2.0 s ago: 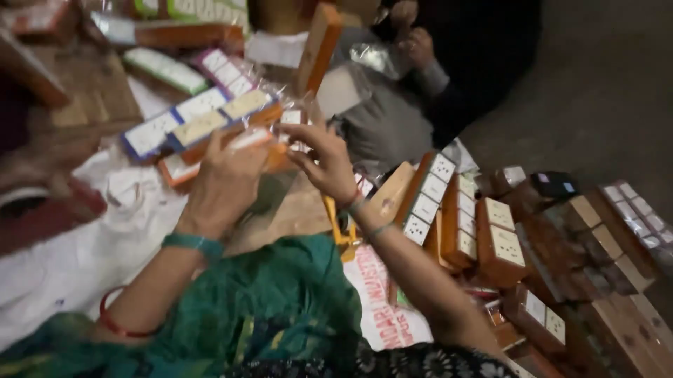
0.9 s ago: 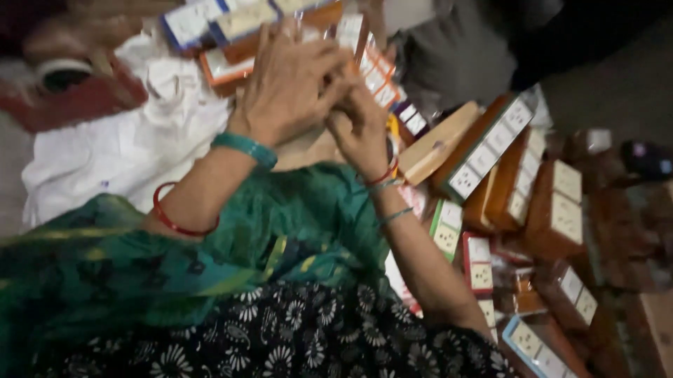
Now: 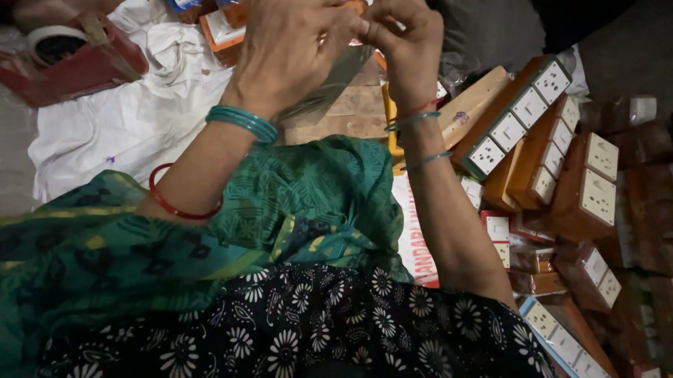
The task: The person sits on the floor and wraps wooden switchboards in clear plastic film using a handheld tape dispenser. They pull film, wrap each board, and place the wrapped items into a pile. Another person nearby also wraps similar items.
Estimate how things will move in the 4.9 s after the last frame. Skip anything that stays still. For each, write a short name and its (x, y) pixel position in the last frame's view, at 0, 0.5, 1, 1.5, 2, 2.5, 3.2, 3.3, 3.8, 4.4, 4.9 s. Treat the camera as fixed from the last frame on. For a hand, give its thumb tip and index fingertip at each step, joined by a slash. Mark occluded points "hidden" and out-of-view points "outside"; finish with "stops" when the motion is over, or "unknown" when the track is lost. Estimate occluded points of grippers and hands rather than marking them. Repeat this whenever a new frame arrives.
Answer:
orange wooden switchboard in clear plastic: (339, 63) (330, 57) (337, 27) (335, 26) (336, 32) (335, 32) (334, 38) (333, 40) (342, 29) (345, 26) (348, 28)
left hand: (356, 21)/(346, 25) outside outside outside (350, 16)/(345, 0) (345, 22)/(339, 3) (342, 23)/(336, 4) (343, 24)/(336, 5) (354, 21)/(343, 10) (357, 21)/(348, 9) (357, 21)/(349, 5)
right hand: (354, 27)/(364, 27) (364, 13)/(379, 3) (348, 9)/outside outside (345, 3)/outside (394, 51)/(397, 52) (401, 125)/(399, 127) (400, 126)/(398, 129) (412, 164)/(411, 165) (397, 155)/(401, 153) (407, 160)/(406, 163)

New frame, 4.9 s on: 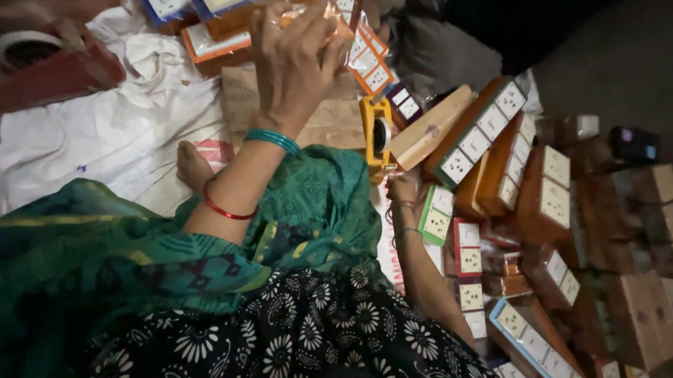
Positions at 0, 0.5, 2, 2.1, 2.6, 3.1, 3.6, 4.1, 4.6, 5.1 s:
orange wooden switchboard in clear plastic: (328, 47) (331, 44) (315, 50) (315, 52) (302, 61) (287, 55) (295, 45) (308, 39) (298, 59) (296, 52)
left hand: (336, 41)/(329, 26) (330, 32)/(328, 22) (317, 25)/(318, 1) (317, 25)/(319, 1) (276, 16)/(261, 16) unknown
right hand: (385, 173)/(385, 176) (401, 123)/(399, 128) (336, 48)/(349, 44) (331, 50)/(344, 49) (370, 92)/(377, 96) (323, 37)/(322, 4) (309, 48)/(320, 37) (325, 16)/outside (318, 39)/(300, 7) (297, 19)/outside

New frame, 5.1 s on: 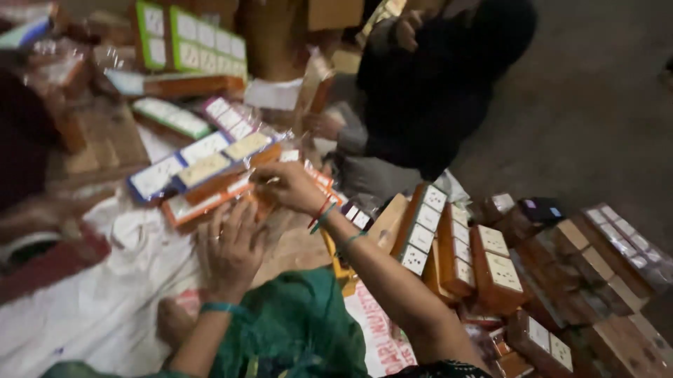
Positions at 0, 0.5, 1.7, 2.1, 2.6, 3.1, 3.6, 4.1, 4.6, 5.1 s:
orange wooden switchboard in clear plastic: (260, 212) (259, 216) (252, 225) (271, 213) (264, 216) (272, 206) (273, 206) (261, 214) (259, 214) (268, 211)
left hand: (261, 228)/(252, 206) (261, 213)/(258, 209) (253, 212)/(246, 203) (264, 214)/(258, 211) (254, 212)/(250, 209) (267, 215)/(260, 206) (265, 207)/(254, 187) (267, 204)/(239, 179) (260, 206)/(261, 189) (274, 216)/(252, 186)
right hand: (258, 189)/(253, 176) (252, 193)/(248, 182) (261, 210)/(262, 205) (367, 221)/(361, 223) (346, 257)/(346, 258) (363, 287)/(360, 288) (360, 221)/(358, 225) (267, 193)/(277, 187) (271, 204)/(272, 191) (279, 249)/(287, 236)

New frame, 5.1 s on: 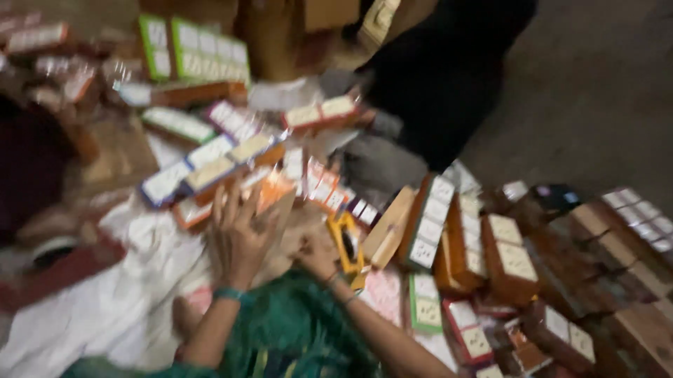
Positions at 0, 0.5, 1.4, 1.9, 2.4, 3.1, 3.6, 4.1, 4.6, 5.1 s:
left hand: (277, 212)/(254, 184) (271, 281)/(231, 246) (272, 241)/(235, 209) (282, 240)/(247, 210) (289, 237)/(255, 200) (283, 245)/(256, 208) (286, 229)/(240, 188) (286, 206)/(273, 169) (287, 202)/(271, 172) (291, 197)/(281, 177)
right hand: (288, 246)/(295, 233) (379, 251)/(383, 250) (361, 276)/(359, 280) (369, 216)/(372, 219) (266, 186)/(271, 172) (290, 191)/(297, 174) (269, 189)/(276, 171) (353, 221)/(354, 231) (351, 250)/(349, 253) (360, 252)/(358, 258)

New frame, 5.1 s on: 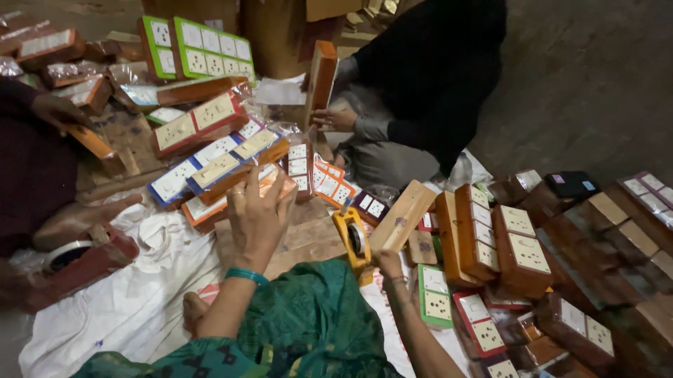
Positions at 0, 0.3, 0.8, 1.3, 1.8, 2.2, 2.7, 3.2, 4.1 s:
orange wooden switchboard in clear plastic: (271, 205) (274, 199) (280, 196) (272, 201) (274, 198) (272, 201) (266, 210) (265, 235) (260, 247)
left hand: (292, 194)/(282, 174) (287, 198)/(249, 161) (285, 191)/(243, 171) (279, 189)/(236, 174) (283, 191)/(268, 172) (287, 195)/(265, 173) (274, 247)/(245, 230) (270, 249)/(244, 227) (217, 269)/(202, 258)
right hand: (369, 246)/(367, 253) (376, 270)/(374, 278) (379, 222)/(379, 224) (276, 169)/(282, 170) (283, 179)/(292, 168) (297, 210)/(300, 203) (301, 271)/(308, 269) (300, 282)/(309, 253) (299, 282)/(302, 273)

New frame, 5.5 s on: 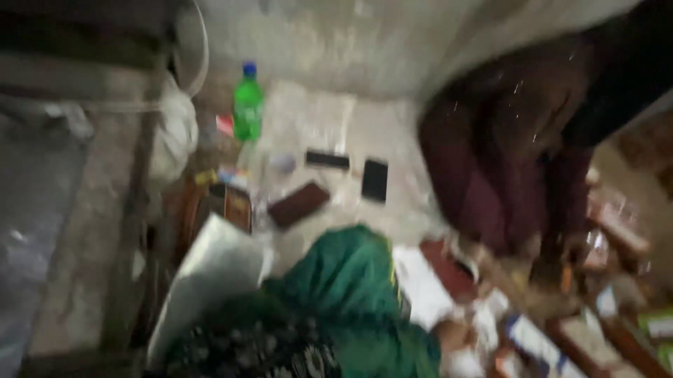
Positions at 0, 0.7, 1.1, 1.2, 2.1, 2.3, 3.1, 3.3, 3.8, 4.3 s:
left hand: (498, 335)/(499, 308) (181, 105)/(148, 86) (446, 305)/(457, 263) (451, 355)/(475, 324) outside outside outside outside outside outside
right hand: (453, 351)/(461, 351) outside outside outside outside outside outside outside outside outside

